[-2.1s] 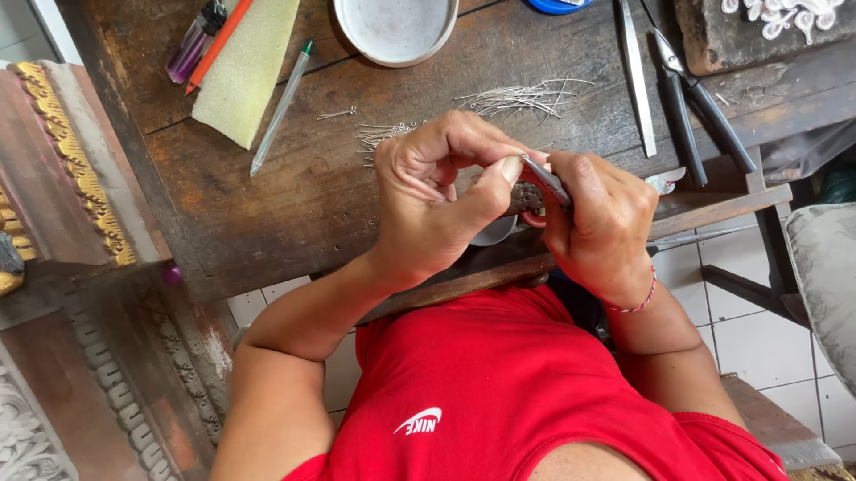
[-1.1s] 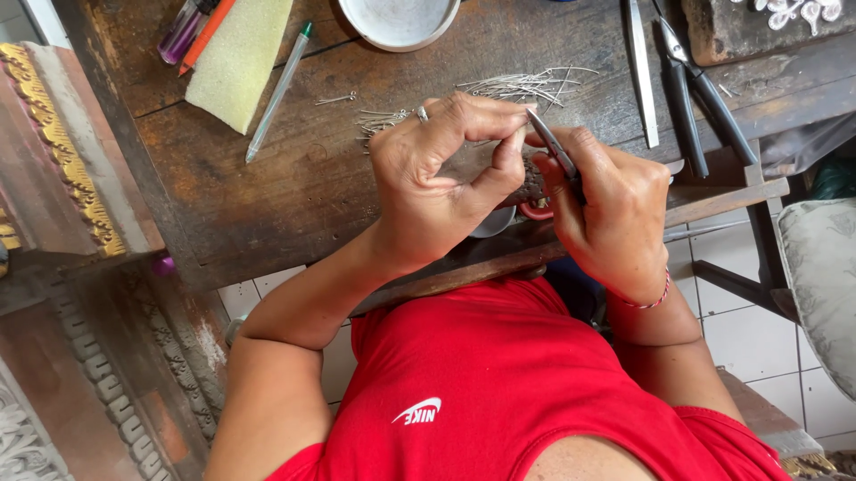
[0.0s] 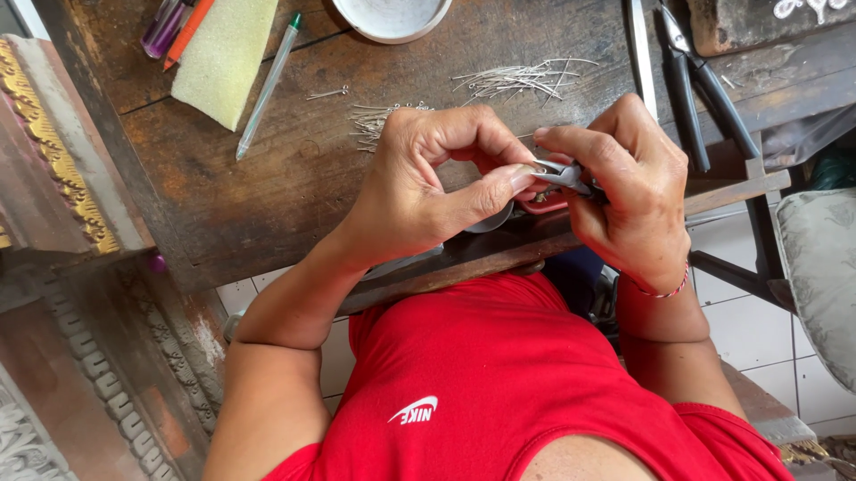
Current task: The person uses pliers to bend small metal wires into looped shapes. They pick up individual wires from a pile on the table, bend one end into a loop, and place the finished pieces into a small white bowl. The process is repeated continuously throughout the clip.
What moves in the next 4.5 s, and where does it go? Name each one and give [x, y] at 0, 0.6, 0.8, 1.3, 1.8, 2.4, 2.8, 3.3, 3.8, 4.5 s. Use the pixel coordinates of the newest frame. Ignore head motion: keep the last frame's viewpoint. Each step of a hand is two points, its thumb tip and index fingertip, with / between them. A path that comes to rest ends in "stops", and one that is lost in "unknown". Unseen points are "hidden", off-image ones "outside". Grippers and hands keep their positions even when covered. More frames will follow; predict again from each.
pointed metal pliers: [572, 178] [565, 180] [561, 180] [559, 178] [572, 153] [580, 155] [597, 138] [571, 145] [559, 153] [552, 157]
thin silver wire: [530, 167] [524, 170] [521, 167] [524, 163] [540, 127] [539, 139] [548, 116] [533, 116] [520, 120] [514, 121]
left hand: [533, 175]/[528, 179] [533, 182]/[526, 185] [530, 175]/[523, 181] [529, 172]/[522, 172] [542, 137]/[539, 132] [537, 141]/[545, 144] [533, 123]/[543, 125] [526, 123]/[528, 133] [504, 128]/[509, 129] [497, 123]/[502, 124]
right hand: [543, 162]/[543, 130] [559, 155]/[541, 133] [561, 159]/[537, 141] [571, 173]/[535, 143] [584, 163]/[554, 117] [588, 128]/[560, 100] [611, 140]/[570, 95] [579, 142]/[548, 112] [531, 154]/[523, 147] [519, 160]/[530, 189]

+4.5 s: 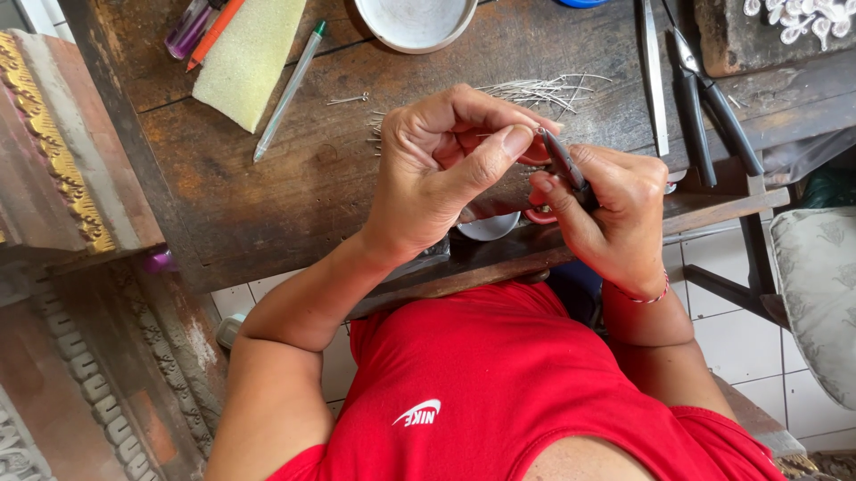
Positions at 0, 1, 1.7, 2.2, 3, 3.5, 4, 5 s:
pointed metal pliers: [567, 167] [571, 181] [583, 151] [570, 166] [560, 175] [575, 189] [562, 178] [563, 159]
thin silver wire: [535, 131] [539, 151] [541, 127] [531, 136] [535, 150] [542, 162] [542, 154] [530, 126]
left hand: [523, 132]/[528, 134] [529, 154]/[525, 157] [527, 134]/[531, 132] [527, 149]/[529, 148] [528, 154]/[525, 161] [531, 165]/[531, 167] [534, 166]/[527, 168] [521, 140]/[522, 135]
right hand: [536, 169]/[544, 198] [539, 193]/[534, 205] [563, 160]/[551, 127] [556, 165]/[549, 136] [543, 165]/[545, 157] [545, 192]/[543, 188] [554, 168]/[550, 163] [547, 156]/[544, 133]

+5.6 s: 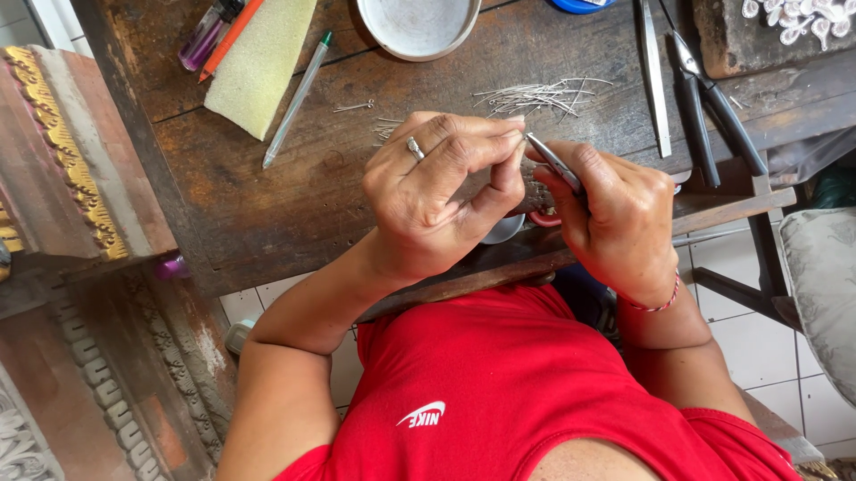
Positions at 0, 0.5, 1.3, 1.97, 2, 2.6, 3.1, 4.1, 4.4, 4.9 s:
pointed metal pliers: [560, 166] [569, 163] [583, 167] [575, 179] [575, 179] [576, 185] [574, 187] [582, 153] [579, 150] [570, 150]
thin silver wire: [524, 135] [533, 135] [535, 144] [534, 157] [536, 158] [536, 165] [536, 167] [534, 117] stops
left hand: [515, 144]/[518, 147] [524, 145]/[526, 149] [524, 146]/[525, 153] [525, 160]/[529, 163] [526, 162]/[527, 165] [527, 164]/[526, 173] [528, 165]/[524, 175] [522, 127]/[527, 116] [523, 131]/[527, 120] [525, 134]/[528, 120]
right hand: [544, 166]/[547, 152] [555, 161]/[560, 145] [553, 175]/[544, 152] [545, 186]/[557, 184] [545, 186]/[561, 189] [542, 197]/[547, 197] [543, 196]/[549, 206] [563, 152]/[548, 133] [559, 152]/[548, 136] [553, 151]/[549, 125]

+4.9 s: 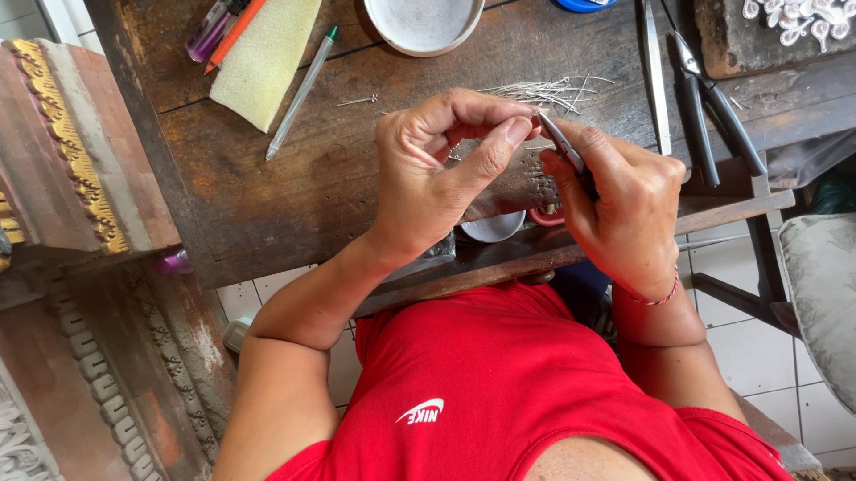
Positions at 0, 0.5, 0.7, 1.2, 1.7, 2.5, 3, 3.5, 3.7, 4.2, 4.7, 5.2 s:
left hand: [523, 128]/[526, 115] [521, 128]/[525, 118] [524, 130]/[526, 121] [521, 128]/[524, 123] [517, 125]/[522, 131] [519, 125]/[522, 135] [511, 115]/[518, 123] [517, 123]/[522, 129] [517, 126]/[517, 138] [514, 125]/[518, 143] [515, 124]/[515, 144] [523, 127]/[523, 122]
right hand: [550, 148]/[547, 122] [554, 144]/[548, 122] [551, 144]/[548, 120] [549, 147]/[545, 128] [546, 154]/[540, 137] [541, 159]/[538, 141] [545, 160]/[541, 136] [547, 155]/[545, 132] [546, 153]/[540, 129] [550, 142]/[542, 119] [545, 148]/[549, 133] [551, 150]/[547, 126]

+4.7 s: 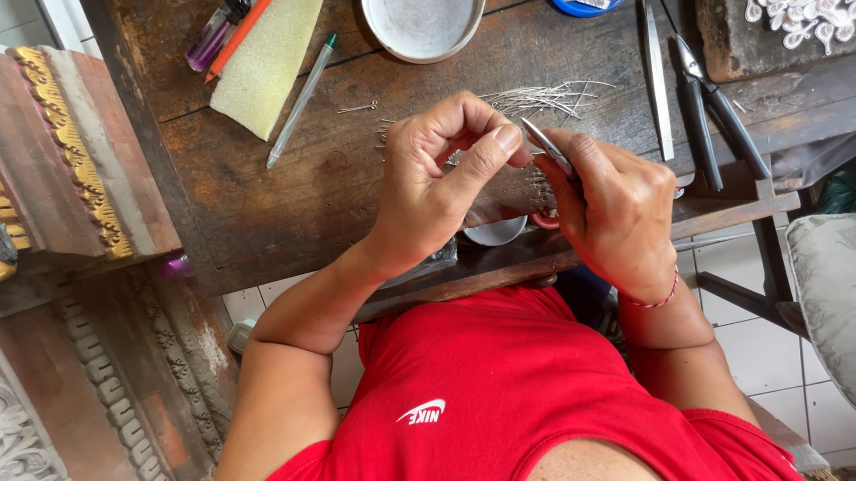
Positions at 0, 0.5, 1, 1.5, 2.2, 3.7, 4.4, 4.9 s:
pointed metal pliers: [554, 152] [566, 151] [567, 176] [572, 185] [572, 193] [568, 197] [562, 179] [567, 177]
thin silver wire: [523, 132] [530, 123] [532, 146] [520, 160] [518, 165] [506, 160] [507, 149] [507, 135]
left hand: [513, 133]/[513, 152] [520, 134]/[521, 130] [520, 148]/[520, 149] [522, 161]/[522, 161] [527, 166]/[521, 170] [522, 161]/[515, 166] [520, 148]/[513, 152] [497, 136]/[496, 140]
right hand: [544, 153]/[548, 138] [550, 155]/[545, 131] [541, 189]/[526, 172] [542, 196]/[545, 197] [541, 213]/[525, 202] [539, 212]/[525, 206] [534, 192]/[520, 176] [539, 188]/[526, 182]

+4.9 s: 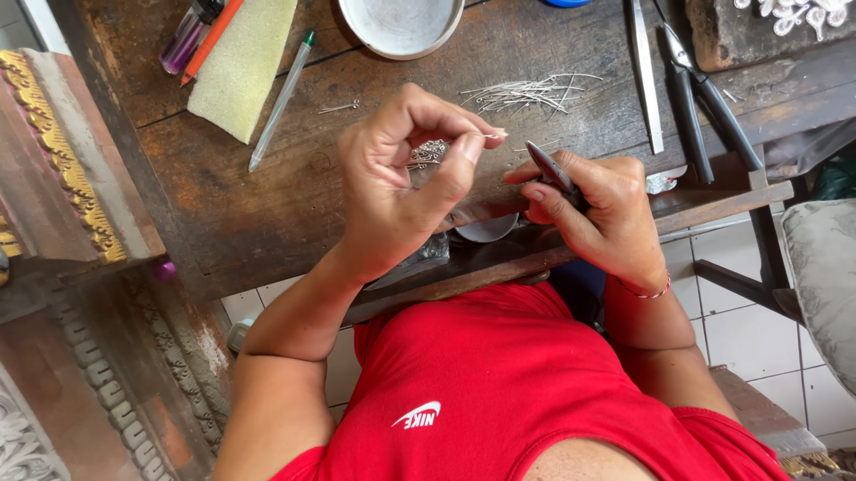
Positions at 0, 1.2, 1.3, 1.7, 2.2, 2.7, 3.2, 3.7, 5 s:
pointed metal pliers: [555, 174] [570, 173] [571, 173] [574, 179] [588, 187] [600, 203] [600, 193] [597, 191] [640, 198]
thin silver wire: [487, 136] [445, 98] [479, 116] [473, 131] [467, 146] stops
left hand: [477, 137]/[476, 142] [447, 109]/[428, 120] [478, 127]/[468, 133] [486, 129]/[482, 143] [421, 114]/[391, 82] [392, 116]/[373, 93] [374, 135]/[399, 114] [451, 161]/[459, 140] [410, 126]/[428, 119]
right hand: [526, 186]/[514, 179] [538, 177]/[523, 178] [538, 175]/[521, 178] [539, 181]/[523, 180] [547, 189]/[536, 193] [564, 198]/[546, 190] [564, 192]/[544, 182] [562, 186]/[543, 179] [609, 196]/[586, 181]

